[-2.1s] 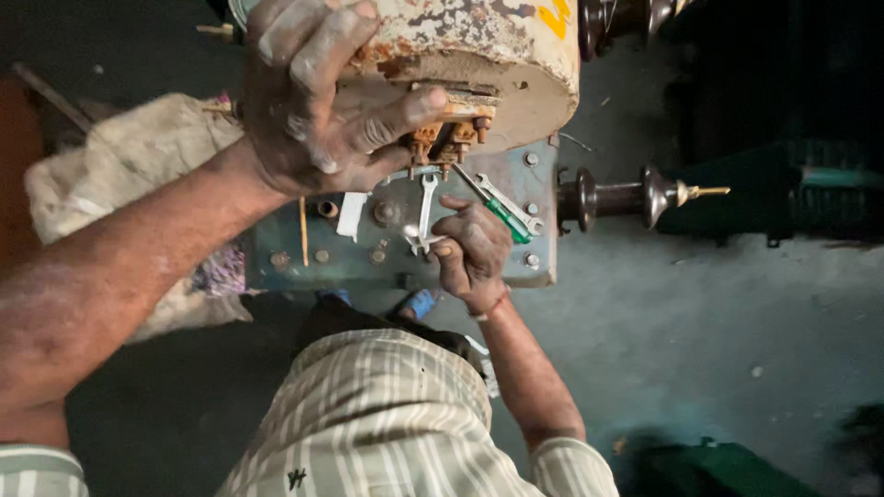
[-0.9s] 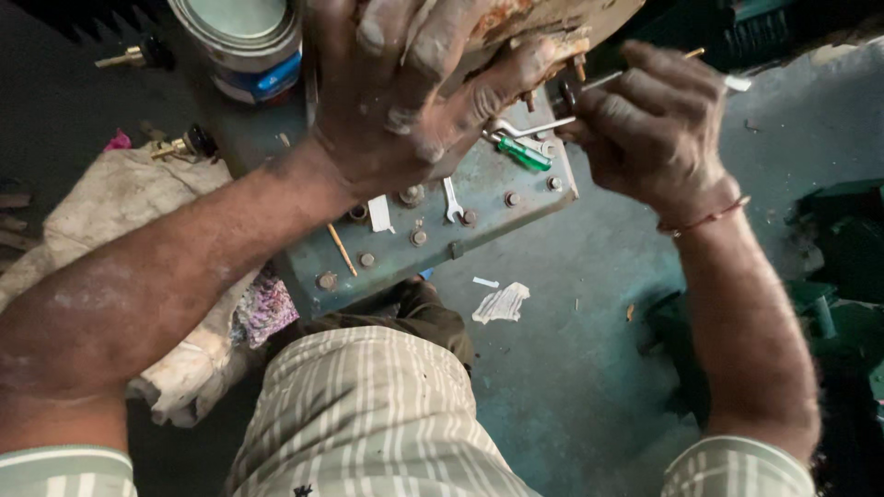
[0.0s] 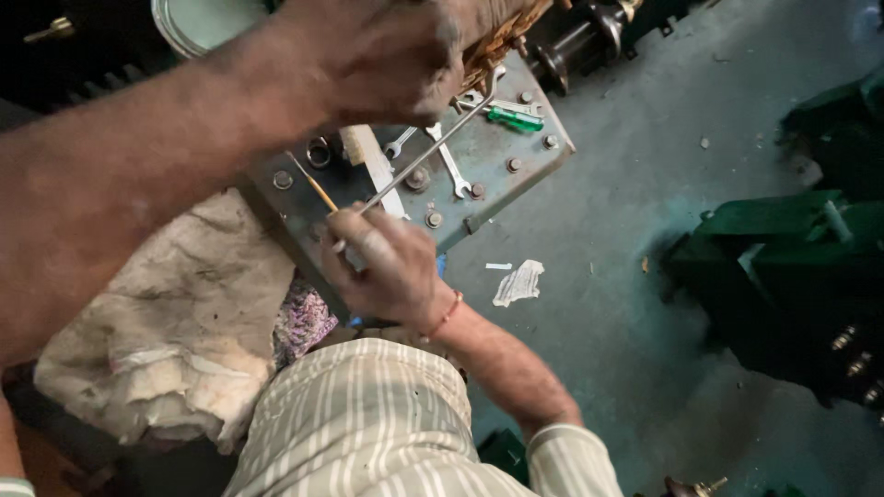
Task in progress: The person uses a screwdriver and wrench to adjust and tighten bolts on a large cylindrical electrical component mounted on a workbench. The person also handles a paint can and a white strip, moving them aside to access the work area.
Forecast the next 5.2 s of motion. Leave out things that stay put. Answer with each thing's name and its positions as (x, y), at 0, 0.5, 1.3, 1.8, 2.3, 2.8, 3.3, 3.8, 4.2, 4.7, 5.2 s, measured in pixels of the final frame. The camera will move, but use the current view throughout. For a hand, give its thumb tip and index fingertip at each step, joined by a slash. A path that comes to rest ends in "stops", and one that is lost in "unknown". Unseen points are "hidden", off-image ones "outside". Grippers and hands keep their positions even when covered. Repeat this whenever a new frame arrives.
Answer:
long offset ring spanner: (420, 159) (582, 60) (614, 17) outside outside (449, 144) (593, 34) (413, 176) (590, 43) (419, 174) (554, 96)
right hand: (333, 232)/(339, 217) (617, 7)/outside (612, 48)/(629, 38) (431, 196)/(460, 151) outside (428, 173)/(434, 166) outside (332, 230)/(359, 233) outside (341, 250)/(348, 258) (602, 82)/(606, 69)

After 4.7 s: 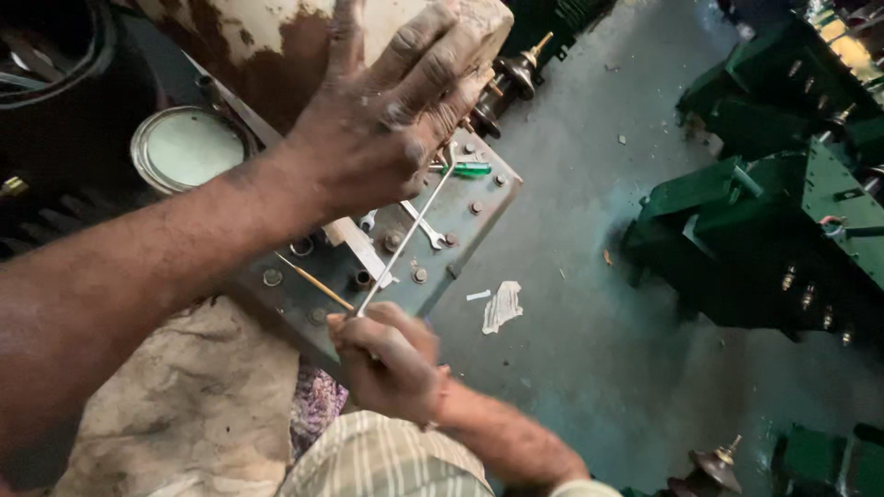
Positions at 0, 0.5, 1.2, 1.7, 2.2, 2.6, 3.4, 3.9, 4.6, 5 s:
long offset ring spanner: (405, 243) (492, 143) (520, 101) (407, 240) (467, 176) (435, 222) (457, 279) (609, 153) (553, 93) (552, 116)
left hand: (433, 122)/(465, 68) (432, 127)/(468, 77) (428, 125)/(464, 78) (426, 128)/(468, 76) (435, 132)/(471, 68) (423, 126)/(460, 79) (440, 142)/(468, 81) (424, 140)/(474, 88) (436, 157)/(458, 86) (435, 158)/(457, 89)
right hand: (353, 327)/(361, 333) (527, 124)/(528, 114) (573, 45)/(554, 56) (367, 320)/(367, 319) (481, 161)/(476, 151) (455, 238)/(447, 249) (433, 342)/(437, 321) (770, 152)/(682, 161) (701, 40)/(622, 64) (661, 91)/(576, 111)

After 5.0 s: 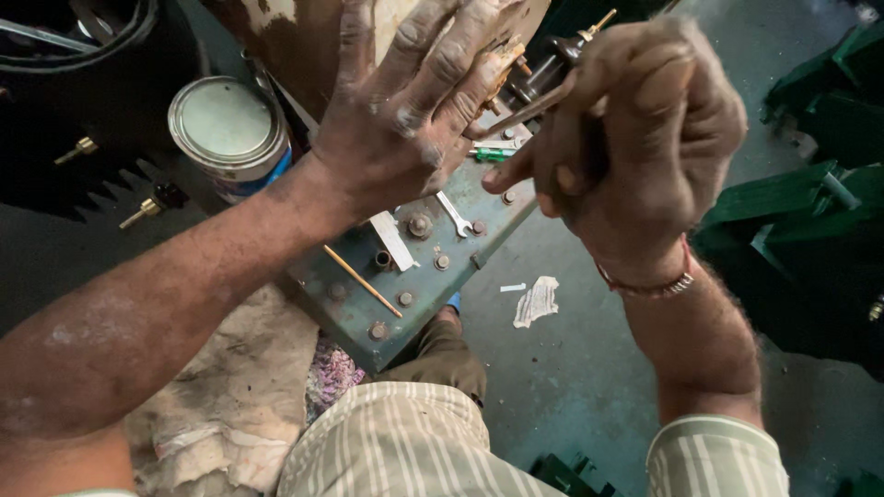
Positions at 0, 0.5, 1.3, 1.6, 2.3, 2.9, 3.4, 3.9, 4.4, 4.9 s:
long offset ring spanner: (559, 94) (573, 19) (462, 178) (416, 208) (456, 173) (478, 153) (421, 204) (406, 206) (422, 207) (536, 171)
left hand: (451, 140)/(477, 64) (459, 127)/(479, 64) (464, 128)/(497, 49) (433, 128)/(481, 61) (426, 126)/(481, 67) (423, 124)/(485, 66) (420, 119)/(495, 65) (423, 113)/(493, 58) (471, 111)/(510, 42) (490, 103)/(528, 42)
right hand: (693, 66)/(591, 89) outside (469, 181)/(480, 174) (357, 276)/(360, 272) unknown

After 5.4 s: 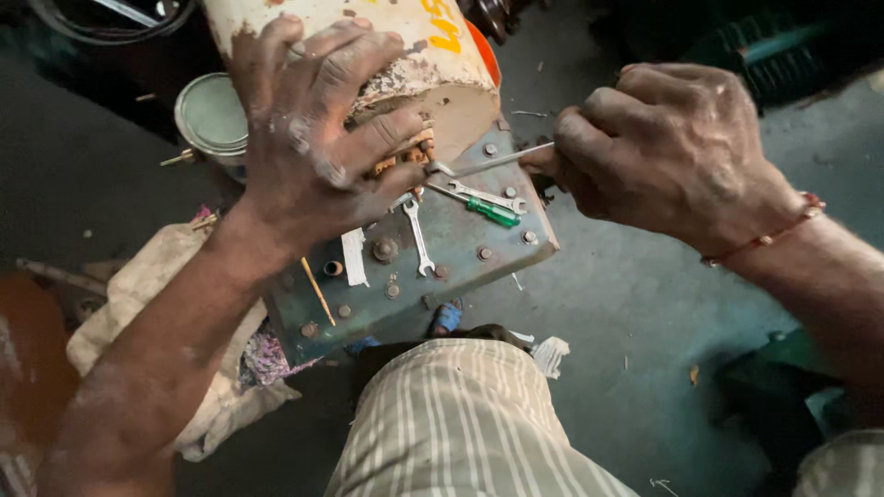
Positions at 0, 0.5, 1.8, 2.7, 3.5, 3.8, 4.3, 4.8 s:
long offset ring spanner: (539, 149) (519, 107) hidden (242, 207) (517, 172) (464, 201) (425, 213) (388, 218)
left hand: (407, 165)/(402, 134) (410, 156)/(409, 129) (367, 146)/(361, 70) (360, 143)/(352, 66) (365, 149)/(374, 78) (372, 157)/(379, 88) (372, 159)/(383, 93) (370, 155)/(387, 100)
right hand: (542, 150)/(599, 141) (516, 139)/(587, 78) unknown

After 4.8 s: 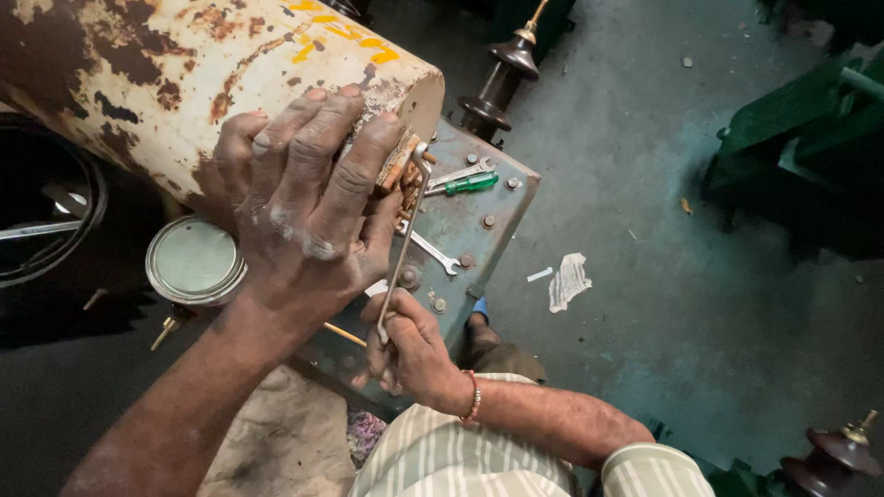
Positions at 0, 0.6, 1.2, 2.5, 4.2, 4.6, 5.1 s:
long offset ring spanner: (403, 246) (396, 233) (499, 182) (467, 155) (490, 104) (414, 244) (466, 162)
left hand: (382, 194)/(385, 131) (399, 199)/(399, 148) (398, 208)/(397, 155) (414, 220)/(397, 158) (400, 227)/(385, 166) (389, 217)/(393, 164) (396, 223)/(385, 173)
right hand: (392, 315)/(371, 316) (412, 243)/(380, 258) (506, 182)/(517, 172) (460, 171)/(481, 141) (547, 35)/(555, 17) (398, 303)/(411, 292) (509, 111)/(530, 102)

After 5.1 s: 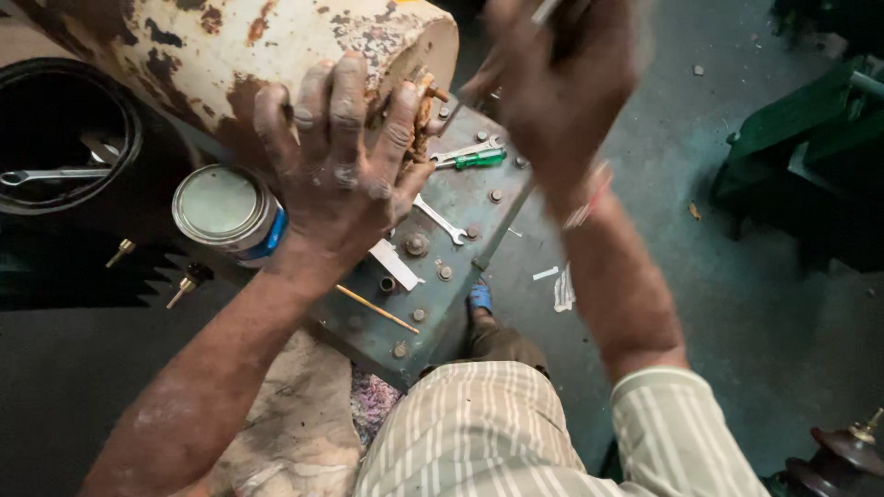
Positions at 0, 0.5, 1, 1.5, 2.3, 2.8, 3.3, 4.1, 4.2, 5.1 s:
long offset ring spanner: (477, 86) (477, 122) (417, 202) (404, 198) hidden hidden hidden (488, 62) (484, 75) (472, 67)
left hand: (408, 156)/(400, 95) (407, 162)/(400, 95) (401, 166)/(398, 99) (403, 147)/(396, 89) (398, 154)/(397, 96) (419, 231)/(377, 196) (424, 189)/(440, 173) (415, 174)/(433, 164) (415, 172)/(435, 162) (410, 169)/(428, 171)
right hand: (518, 32)/(538, 24) (511, 94)/(507, 78) (401, 268)/(402, 268) (359, 271)/(352, 261) unknown

